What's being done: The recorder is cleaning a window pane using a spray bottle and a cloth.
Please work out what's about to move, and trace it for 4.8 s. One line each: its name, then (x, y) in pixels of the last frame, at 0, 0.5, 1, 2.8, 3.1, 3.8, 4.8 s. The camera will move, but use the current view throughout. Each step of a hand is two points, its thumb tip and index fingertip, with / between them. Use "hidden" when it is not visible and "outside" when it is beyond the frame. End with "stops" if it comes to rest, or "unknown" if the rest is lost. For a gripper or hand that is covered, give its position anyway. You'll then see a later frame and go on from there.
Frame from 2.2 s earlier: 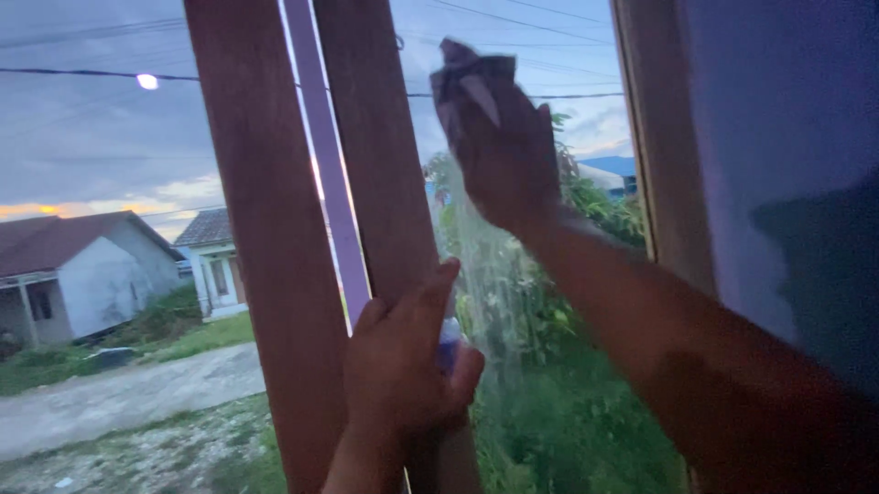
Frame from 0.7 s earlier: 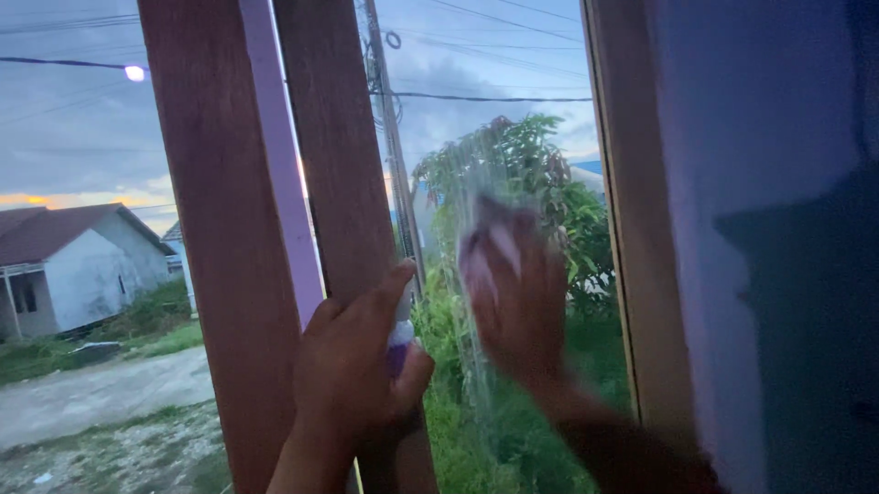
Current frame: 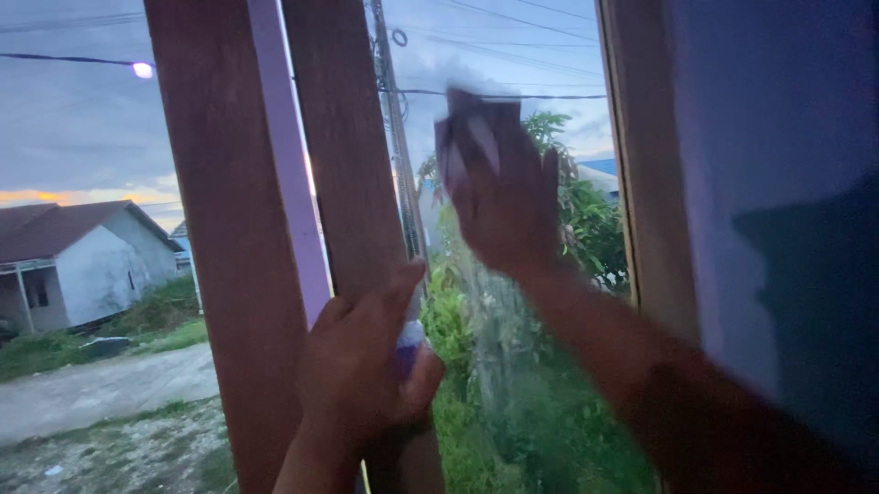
small purple spray bottle: (408, 343) (403, 343) (409, 345) (459, 264) (466, 247) (392, 303) (393, 298)
light pink cloth: (475, 140) (508, 252) (510, 218) hidden hidden (530, 119) (541, 251)
left hand: (424, 351)/(414, 264) (421, 358)/(409, 267) (431, 358)/(414, 268) (481, 261)/(455, 205) (482, 245)/(466, 187) (423, 323)/(353, 224) (414, 315)/(377, 216)
right hand: (456, 178)/(460, 121) (493, 271)/(488, 235) (492, 243)/(489, 200) unknown

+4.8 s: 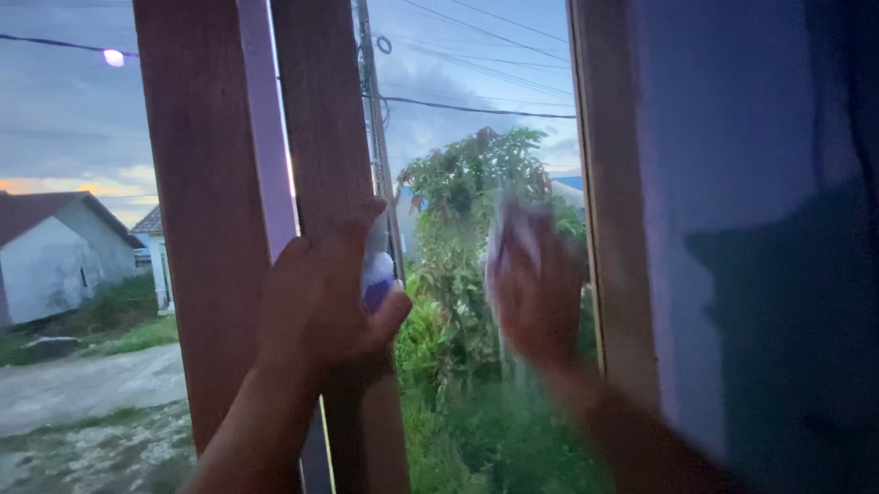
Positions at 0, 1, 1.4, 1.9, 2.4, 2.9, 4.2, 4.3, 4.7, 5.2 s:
small purple spray bottle: (376, 279) (372, 287) (374, 283) (376, 278) (381, 316) (386, 308) (371, 315) (369, 330) (366, 324) (358, 331)
light pink cloth: (516, 244) (572, 404) (550, 152) (494, 100) (507, 354) (509, 125) (528, 316) (510, 356) (488, 184) (452, 304)
left hand: (396, 296)/(364, 201) (395, 305)/(363, 204) (400, 304)/(372, 199) (401, 298)/(373, 204) (403, 331)/(382, 229) (408, 329)/(388, 236) (384, 323)/(372, 252) (385, 341)/(364, 260) (377, 336)/(369, 256) (377, 344)/(367, 257)
right hand: (504, 265)/(503, 226) (547, 451)/(558, 412) (530, 167)/(542, 119) (473, 123)/(471, 79) (494, 352)/(496, 324) (479, 144)/(479, 128) (516, 328)/(516, 284) (513, 369)/(513, 328) (472, 205)/(461, 172) (438, 322)/(438, 295)

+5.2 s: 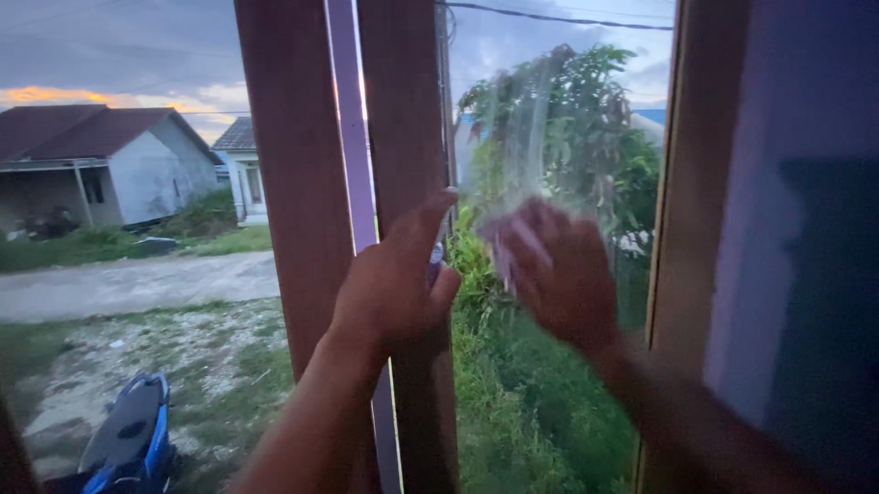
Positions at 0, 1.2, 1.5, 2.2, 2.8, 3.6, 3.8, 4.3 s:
small purple spray bottle: (435, 261) (434, 274) (436, 275) (438, 277) (436, 242) (416, 140) (414, 136) (427, 192)
light pink cloth: (519, 244) (501, 365) (500, 288) (485, 219) (479, 203) outside outside (467, 85)
left hand: (451, 274)/(446, 194) (443, 290)/(442, 203) (446, 292)/(444, 207) (443, 299)/(445, 217) (450, 258)/(439, 174) (431, 159)/(416, 58) (433, 149)/(414, 53) (446, 205)/(434, 112)
right hand: (505, 259)/(506, 235) (488, 382)/(484, 342) (495, 309)/(491, 266) (463, 255)/(474, 194) (467, 242)/(473, 185) outside outside (460, 126)/(461, 66)

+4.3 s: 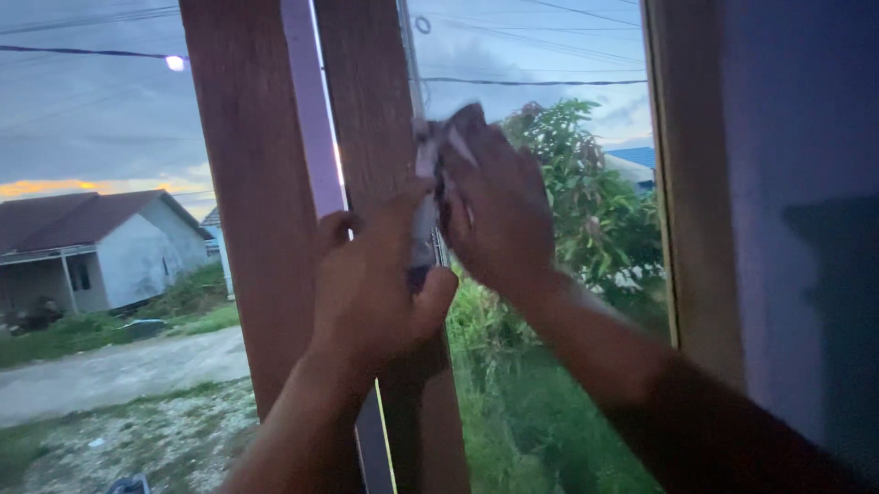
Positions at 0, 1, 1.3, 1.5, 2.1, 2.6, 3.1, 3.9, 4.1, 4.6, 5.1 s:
small purple spray bottle: (422, 261) (430, 271) (417, 292) (414, 287) (413, 287) (413, 286) (408, 289) (416, 285) (413, 288) (408, 283) (416, 279)
light pink cloth: (453, 151) (506, 430) (504, 373) (482, 219) (447, 88) (462, 176) (488, 371) (460, 158) (460, 183) (485, 371) (459, 112)
left hand: (443, 274)/(423, 181) (447, 277)/(429, 196) (429, 310)/(422, 210) (426, 302)/(410, 202) (429, 308)/(407, 200) (421, 306)/(408, 193) (424, 307)/(404, 202) (431, 304)/(409, 196) (424, 308)/(406, 199) (423, 303)/(401, 197) (429, 302)/(408, 188)
right hand: (450, 190)/(446, 135) (503, 475)/(503, 427) (492, 409)/(501, 355) (470, 254)/(485, 195) (437, 134)/(429, 72) (452, 215)/(453, 157) (479, 410)/(486, 357) (451, 207)/(457, 144) (455, 224)/(457, 165) (481, 413)/(484, 352) (452, 170)/(458, 107)

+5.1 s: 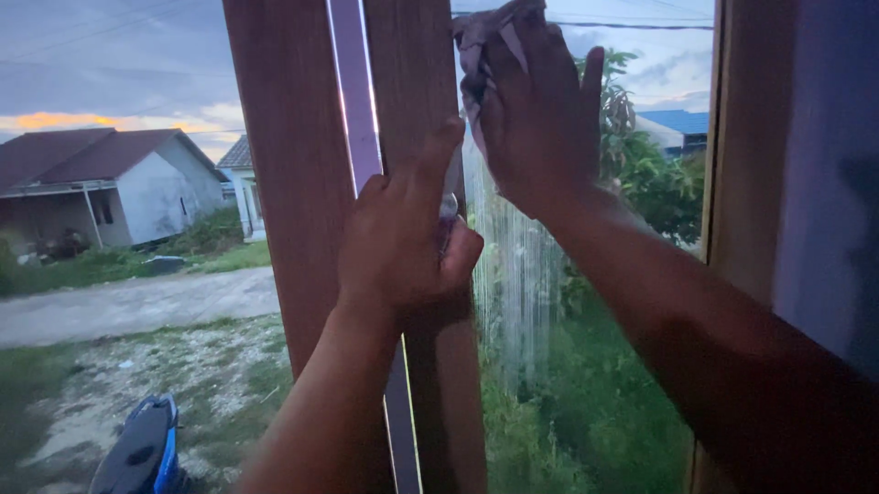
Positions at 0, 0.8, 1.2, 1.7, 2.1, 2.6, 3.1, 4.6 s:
light pink cloth: (496, 48) (505, 313) (490, 93) (500, 151) (506, 175) (508, 183) (512, 193) (506, 83)
right hand: (484, 110)/(495, 42) (498, 337)/(500, 287) (475, 135)/(481, 74) (489, 194)/(500, 136) (495, 220)/(508, 164) (496, 226)/(510, 170) (501, 235)/(513, 182) (490, 126)/(510, 73)

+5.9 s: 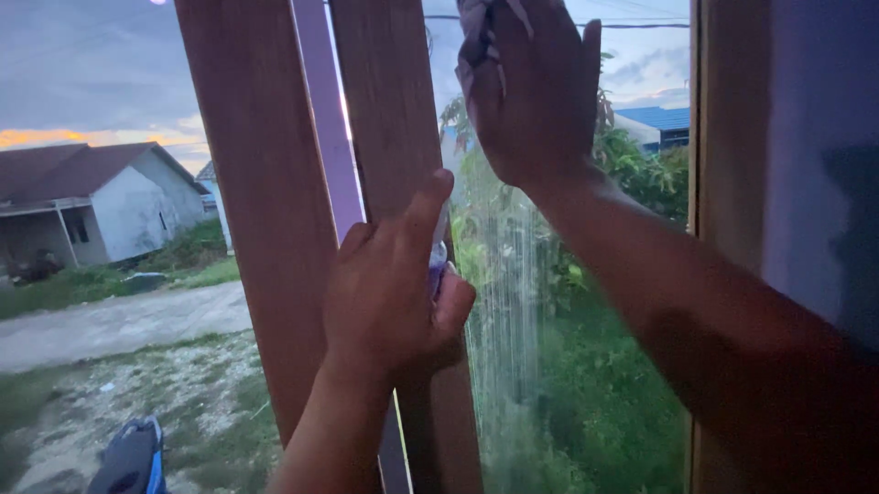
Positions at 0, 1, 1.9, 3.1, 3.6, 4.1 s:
small purple spray bottle: (437, 261) (433, 270) (426, 271) (426, 270) (443, 281) (461, 281)
light pink cloth: (492, 27) (538, 328) (553, 288) (576, 316) (593, 242) (596, 252)
left hand: (446, 285)/(434, 173) (444, 291)/(433, 174) (440, 294)/(426, 178) (439, 292)/(423, 180) (461, 299)/(446, 198) (485, 289)/(471, 197)
right hand: (487, 75)/(488, 9) (522, 348)/(530, 305) (528, 316)/(542, 269) (555, 338)/(567, 307) (566, 265)/(581, 220) (571, 277)/(592, 232)

